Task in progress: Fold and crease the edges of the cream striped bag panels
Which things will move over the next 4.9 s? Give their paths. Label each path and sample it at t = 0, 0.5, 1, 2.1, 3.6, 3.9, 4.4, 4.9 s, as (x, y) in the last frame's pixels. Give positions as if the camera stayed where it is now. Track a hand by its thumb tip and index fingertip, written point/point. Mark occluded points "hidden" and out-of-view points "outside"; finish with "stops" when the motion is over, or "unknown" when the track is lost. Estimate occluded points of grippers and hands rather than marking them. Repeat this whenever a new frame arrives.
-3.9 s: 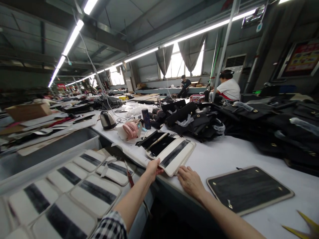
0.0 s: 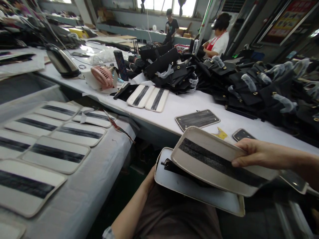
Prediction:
cream bag panel with black stripe: (223, 163) (204, 165) (201, 180) (200, 175) (201, 176) (203, 176) stops
black bag body with cream rim: (194, 186) (194, 189) (196, 192) hidden (199, 188) (200, 188) (202, 189) (202, 188)
right hand: (234, 166)/(234, 169) (210, 168)/(212, 169) (198, 172)/(194, 169) (173, 175)/(166, 161) (168, 174)/(163, 162) stops

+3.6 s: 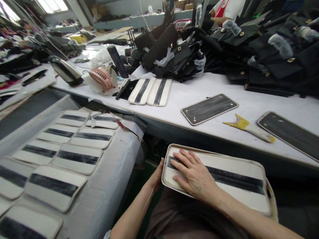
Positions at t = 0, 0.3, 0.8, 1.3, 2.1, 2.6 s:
left hand: (164, 157)/(176, 160) (167, 158)/(174, 157) (169, 161)/(171, 153) (170, 161)/(170, 152) (164, 160)/(168, 150) (169, 161)/(170, 148)

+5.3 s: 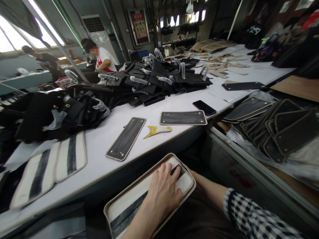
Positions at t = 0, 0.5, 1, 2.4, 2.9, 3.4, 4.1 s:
cream bag panel with black stripe: (149, 198) (148, 200) (147, 198) (142, 199) (146, 198) (149, 194) (148, 198)
left hand: (181, 189)/(181, 168) (182, 187)/(185, 171) (181, 189)/(186, 174) (177, 185)/(178, 168) (173, 159)/(174, 163) (169, 157)/(173, 160) (171, 159)/(172, 163)

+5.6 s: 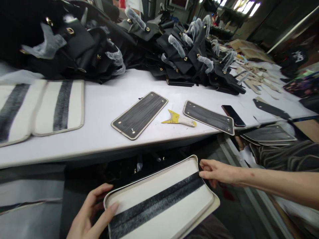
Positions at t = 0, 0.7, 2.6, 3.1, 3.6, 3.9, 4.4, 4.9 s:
cream bag panel with black stripe: (159, 201) (168, 205) (178, 183) (177, 184) (169, 195) (168, 203) (168, 205) (165, 207)
black bag body with cream rim: (162, 206) (171, 213) (166, 165) (165, 165) (160, 167) (157, 178) (163, 188) (162, 197)
left hand: (114, 202)/(109, 189) (178, 206)/(172, 186) (178, 177)/(186, 163) (180, 178)/(186, 164) (184, 184)/(187, 164) (186, 189)/(189, 170) (153, 186)/(157, 179) (136, 192)/(142, 185)
right hand: (198, 175)/(203, 173) (190, 167)/(189, 161) unknown

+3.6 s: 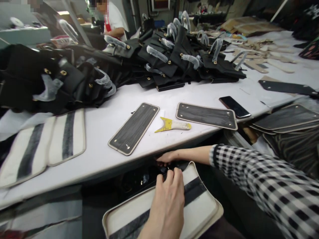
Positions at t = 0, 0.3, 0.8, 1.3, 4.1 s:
cream bag panel with black stripe: (162, 210) (163, 218) (163, 219) (159, 223) (166, 209)
black bag body with cream rim: (152, 181) (150, 192) (156, 202) (155, 212) (168, 215)
left hand: (178, 195)/(181, 172) (177, 202)/(180, 180) (143, 202)/(148, 194) (127, 211)/(134, 202) (114, 198)/(122, 196)

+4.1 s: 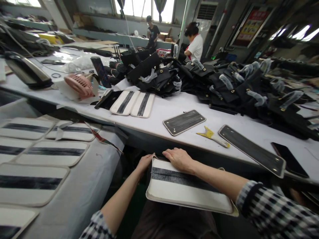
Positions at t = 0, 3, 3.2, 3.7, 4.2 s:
cream bag panel with black stripe: (188, 183) (193, 188) (193, 188) (193, 186) (191, 185)
black bag body with cream rim: (188, 187) (188, 198) (193, 202) (193, 199) (191, 197)
left hand: (156, 153)/(157, 157) (219, 207)/(218, 211) (219, 207)/(218, 211) (213, 213)/(217, 209) (205, 205)/(203, 209)
right hand: (165, 156)/(162, 155) (221, 218)/(215, 211) outside/(235, 231) (219, 228)/(227, 213) (209, 225)/(219, 211)

